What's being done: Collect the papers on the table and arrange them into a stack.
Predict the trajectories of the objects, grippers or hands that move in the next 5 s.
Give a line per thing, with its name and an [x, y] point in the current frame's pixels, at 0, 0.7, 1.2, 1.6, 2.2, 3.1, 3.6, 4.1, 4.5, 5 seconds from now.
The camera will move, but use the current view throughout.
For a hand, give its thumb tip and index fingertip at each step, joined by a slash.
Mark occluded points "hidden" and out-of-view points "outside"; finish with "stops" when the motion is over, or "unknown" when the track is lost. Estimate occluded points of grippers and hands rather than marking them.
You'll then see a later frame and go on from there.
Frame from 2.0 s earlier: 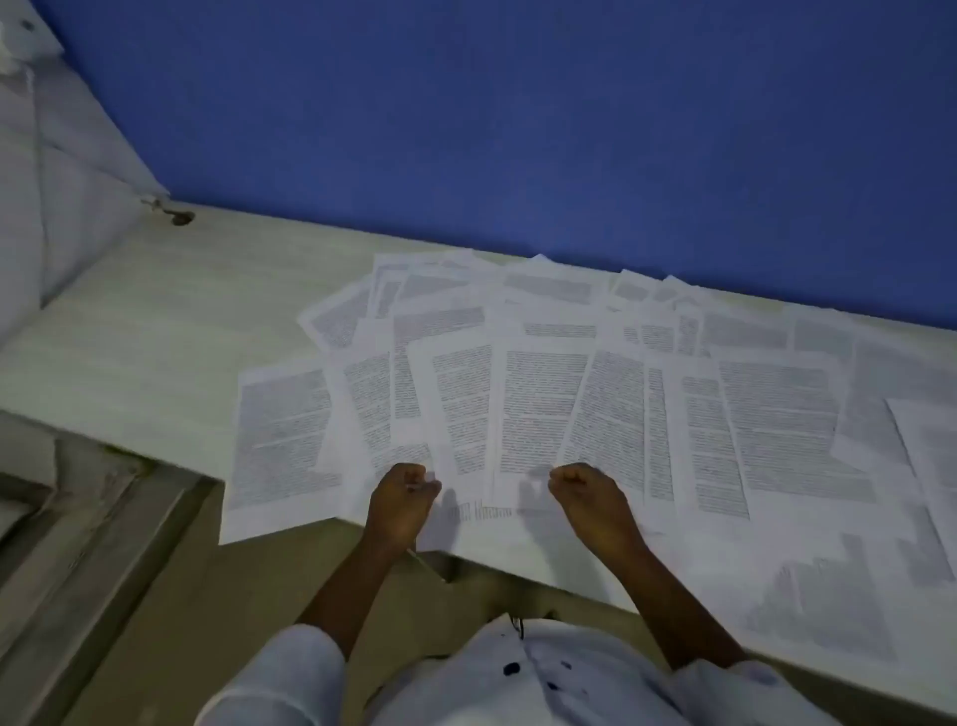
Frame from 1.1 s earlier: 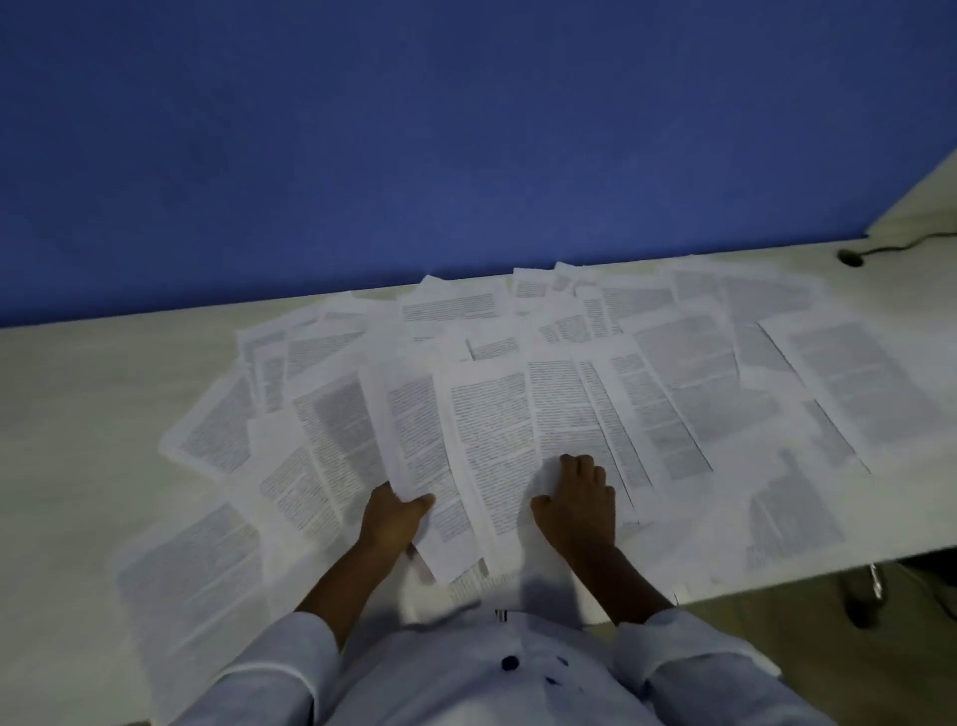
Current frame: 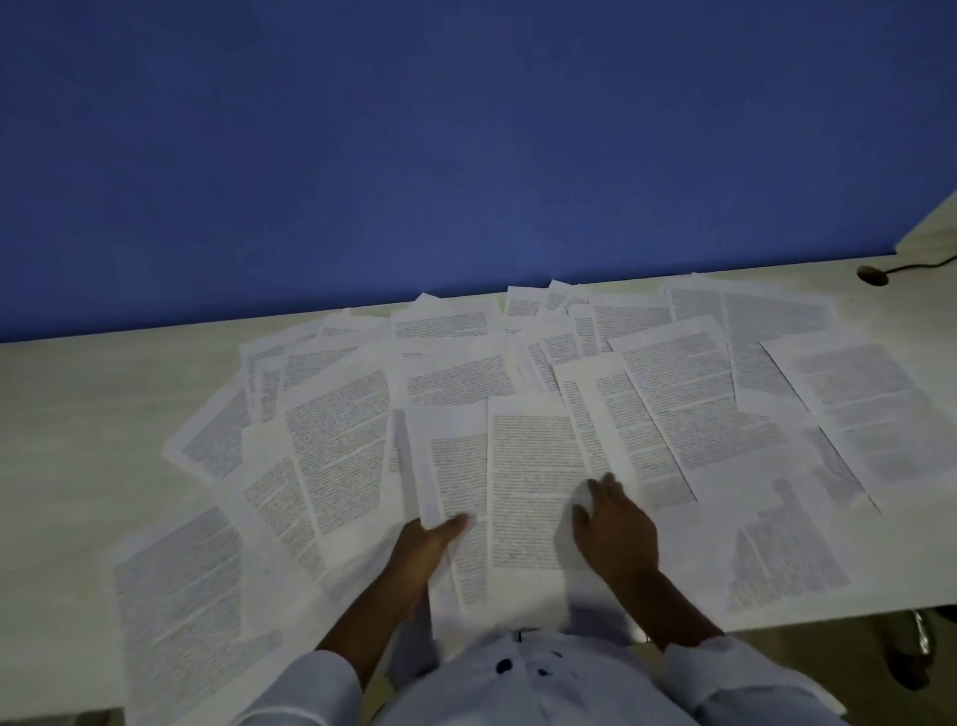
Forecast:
first bunch of printed white sheets: [516, 494] [549, 495] [545, 494] [548, 492] [562, 489] [532, 476] [450, 511] [335, 577] [219, 652] [264, 587]
left hand: [479, 518]/[466, 512] [495, 540]/[473, 520] [498, 542]/[475, 525] [487, 509]/[473, 513] [499, 542]/[485, 518] [506, 505]/[499, 475] [403, 518]/[399, 488] [228, 591]/[261, 562] [165, 632]/[216, 601] [184, 580]/[223, 551]
right hand: [579, 506]/[591, 484] [605, 514]/[631, 467] [650, 525]/[642, 499] [584, 512]/[588, 519] [649, 477]/[667, 479] [570, 455]/[555, 431] [498, 467]/[508, 449] [418, 526]/[407, 521] [343, 454]/[311, 490] [180, 602]/[215, 510]

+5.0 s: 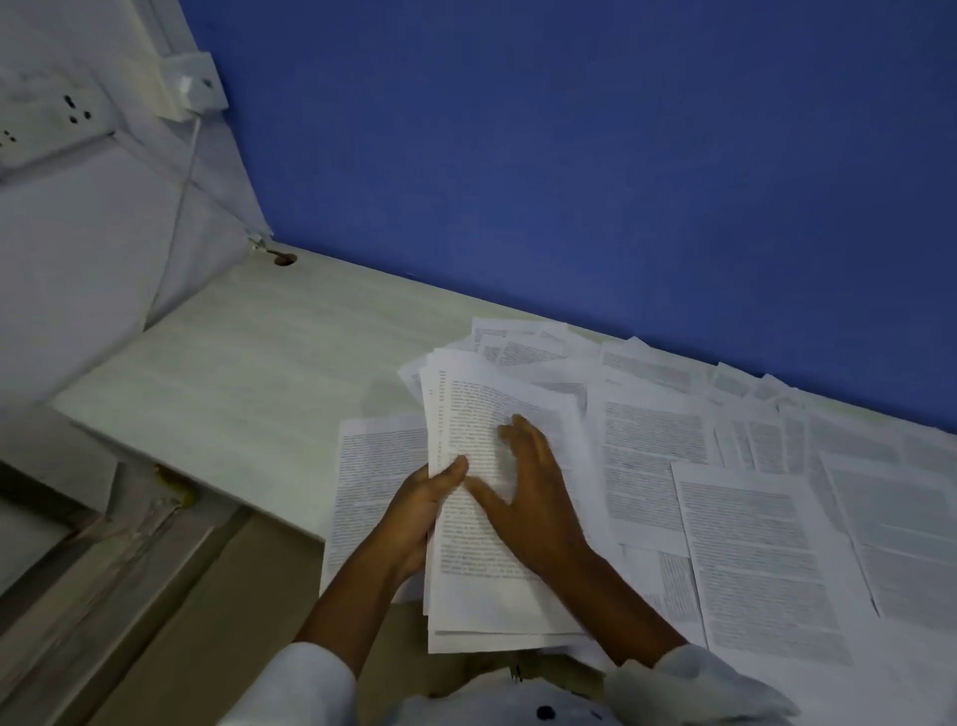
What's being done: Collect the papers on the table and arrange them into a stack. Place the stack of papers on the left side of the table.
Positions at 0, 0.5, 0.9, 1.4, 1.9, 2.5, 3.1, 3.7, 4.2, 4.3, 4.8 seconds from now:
first bunch of printed white sheets: [505, 497] [547, 469] [517, 321] [433, 326] [326, 415] [249, 428] stops
second bunch of printed white sheets: [377, 476] [377, 476] [377, 476] [377, 476] [377, 476] [377, 476] [440, 500] [443, 483] [439, 485] [439, 488] [452, 491]
left hand: [468, 458]/[482, 455] [511, 462]/[507, 442] [498, 351]/[485, 324] [408, 352]/[404, 335] [301, 419]/[303, 406] [202, 430]/[204, 427] [356, 486]/[339, 490] [374, 478]/[376, 471] [371, 485]/[373, 475] [372, 484]/[376, 476] [389, 463]/[386, 468]
right hand: [465, 472]/[498, 421] [582, 456]/[575, 432] [614, 409]/[589, 418] [563, 359]/[547, 366] [374, 409]/[375, 403] [354, 470]/[354, 466] [393, 602]/[427, 535] [415, 515]/[481, 483] [472, 523]/[492, 494] [494, 520]/[499, 509] [376, 542]/[392, 513]

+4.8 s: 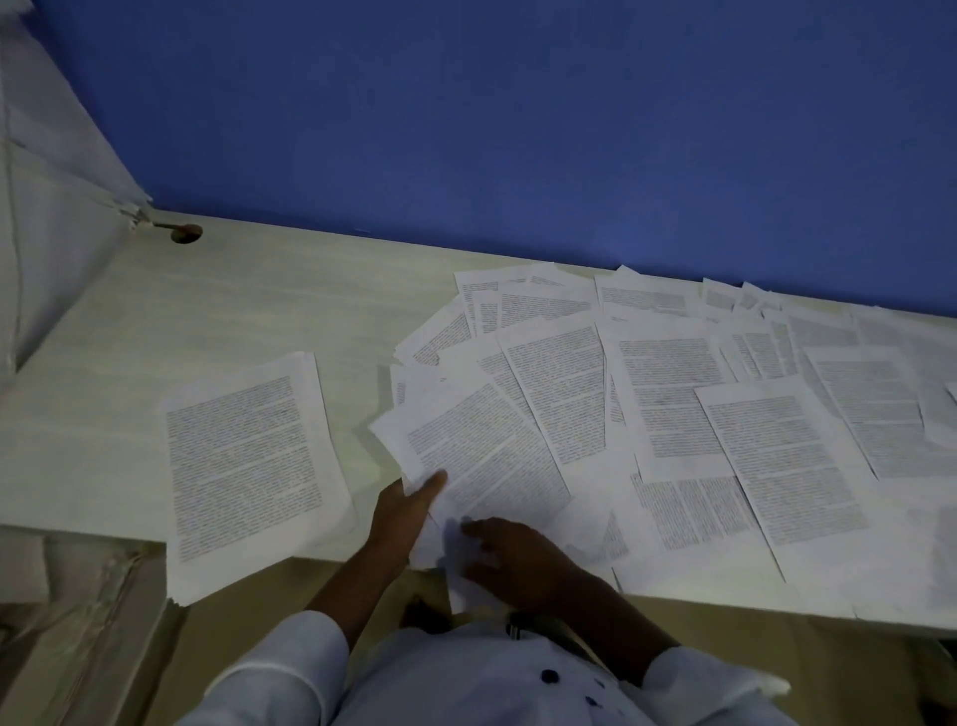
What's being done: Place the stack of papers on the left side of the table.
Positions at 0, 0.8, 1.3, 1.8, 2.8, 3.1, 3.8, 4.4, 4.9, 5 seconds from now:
second bunch of printed white sheets: [478, 464] [405, 484] [498, 520] [543, 494] [510, 477] [541, 485] [507, 484] [489, 484] [491, 507] [494, 506]
left hand: [442, 468]/[429, 469] [335, 525]/[325, 539] [436, 559]/[437, 535] [459, 538]/[462, 532] [437, 473]/[428, 479] [445, 487]/[439, 476] [408, 473]/[402, 465] [410, 466]/[407, 460] [443, 475]/[415, 480] [446, 474]/[417, 475]
right hand: [464, 559]/[462, 519] [540, 446]/[549, 439] [561, 439]/[547, 426] [633, 426]/[621, 428] [574, 466]/[576, 455] [638, 493]/[643, 491] [597, 482]/[608, 456] [565, 462]/[575, 454] [544, 478]/[576, 461] [544, 478]/[573, 467]

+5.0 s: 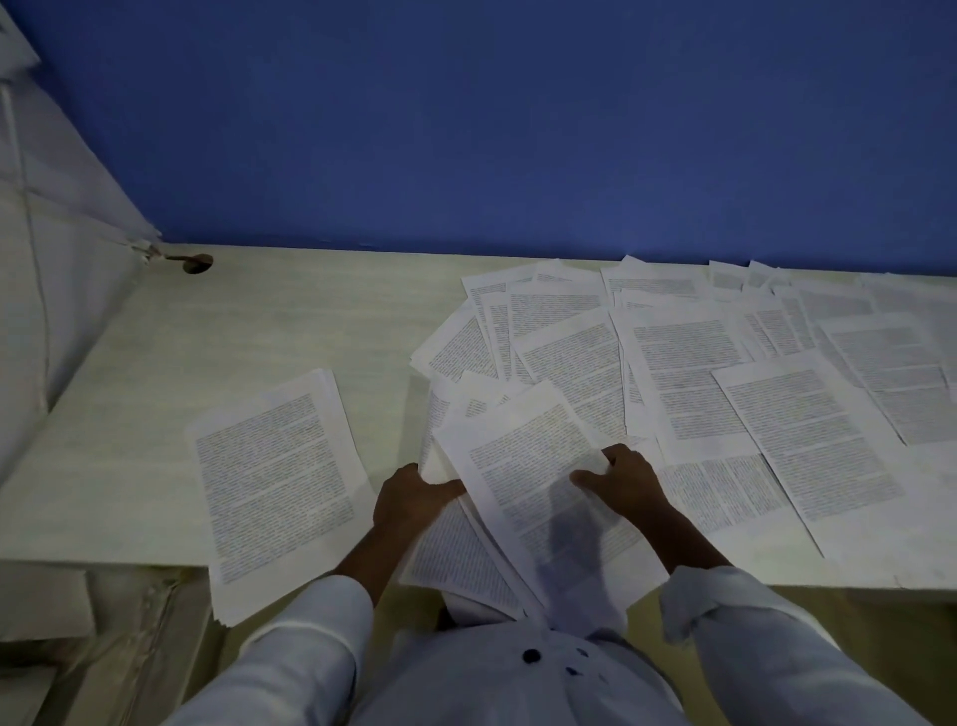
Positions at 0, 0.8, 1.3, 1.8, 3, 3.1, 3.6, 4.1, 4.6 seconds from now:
second bunch of printed white sheets: [523, 504] [522, 507] [536, 501] [554, 543] [599, 538] [601, 539] [553, 529] [497, 494] [488, 498]
left hand: [475, 476]/[445, 480] [433, 499]/[424, 489] [433, 501]/[426, 494] [460, 548]/[452, 539] [554, 546]/[540, 532] [554, 542]/[541, 533] [501, 541]/[493, 527] [423, 502]/[432, 505] [407, 494]/[415, 509]
right hand: [571, 473]/[599, 459] [593, 500]/[594, 489] [615, 494]/[608, 477] [658, 495]/[660, 493] [557, 605]/[568, 518] [557, 589]/[569, 518] [608, 508]/[603, 503] [507, 554]/[496, 535] [476, 588]/[479, 538]

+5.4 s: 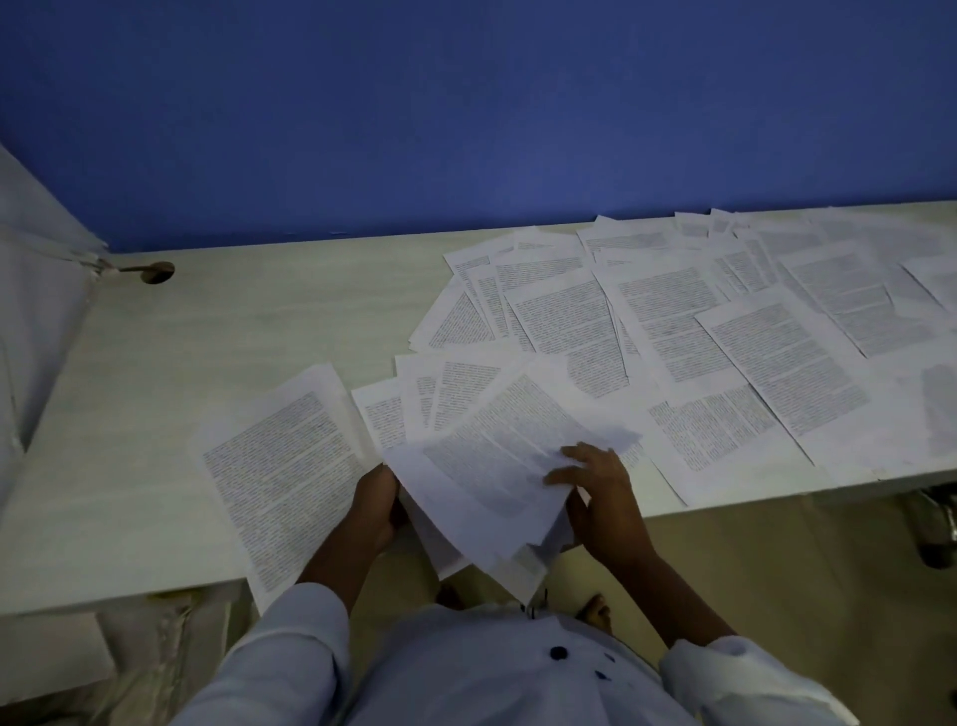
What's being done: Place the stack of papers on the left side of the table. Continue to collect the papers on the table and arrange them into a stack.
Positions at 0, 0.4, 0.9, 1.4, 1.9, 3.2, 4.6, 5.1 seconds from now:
second bunch of printed white sheets: [498, 457] [514, 462] [513, 434] [507, 430] [466, 256] [377, 450] [298, 464] [298, 464]
left hand: [420, 458]/[425, 461] [447, 473]/[435, 461] [459, 471]/[470, 443] [478, 431]/[477, 406] [450, 301]/[439, 271] [347, 457]/[342, 447] [491, 371]/[469, 378] [507, 316]/[496, 333]
right hand: [571, 487]/[548, 481] [597, 497]/[586, 487] [598, 430]/[588, 414] [552, 410]/[544, 388] [611, 354]/[585, 370] [412, 454]/[413, 434] [606, 377]/[606, 372] [606, 362]/[613, 369]

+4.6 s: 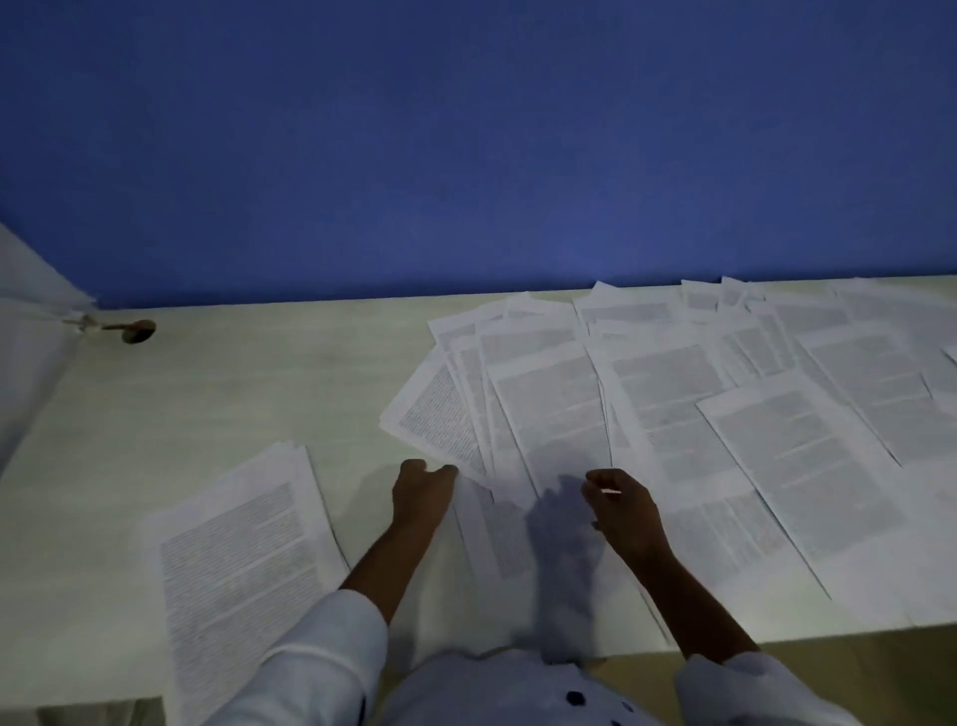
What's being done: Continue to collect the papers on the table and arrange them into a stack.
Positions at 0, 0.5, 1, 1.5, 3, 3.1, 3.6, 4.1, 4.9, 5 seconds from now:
third bunch of printed white sheets: [520, 397] [525, 406] [532, 399] [479, 394] [496, 257] [477, 278] [470, 454] [351, 518] [214, 591] [214, 591]
left hand: [456, 469]/[435, 470] [482, 404]/[471, 419] [535, 431]/[515, 427] [437, 428]/[427, 404] [491, 302]/[471, 285] [476, 312]/[461, 294] [431, 428]/[438, 419] [308, 524]/[303, 508] [290, 534]/[286, 521] [345, 519]/[341, 505]
right hand: [583, 485]/[586, 477] [589, 460]/[597, 468] [597, 439]/[596, 439] [584, 403]/[574, 414] [616, 321]/[567, 331] [617, 335]/[571, 351] [537, 434]/[513, 432] [393, 496]/[389, 487] [443, 530]/[444, 523] [488, 527]/[488, 521]

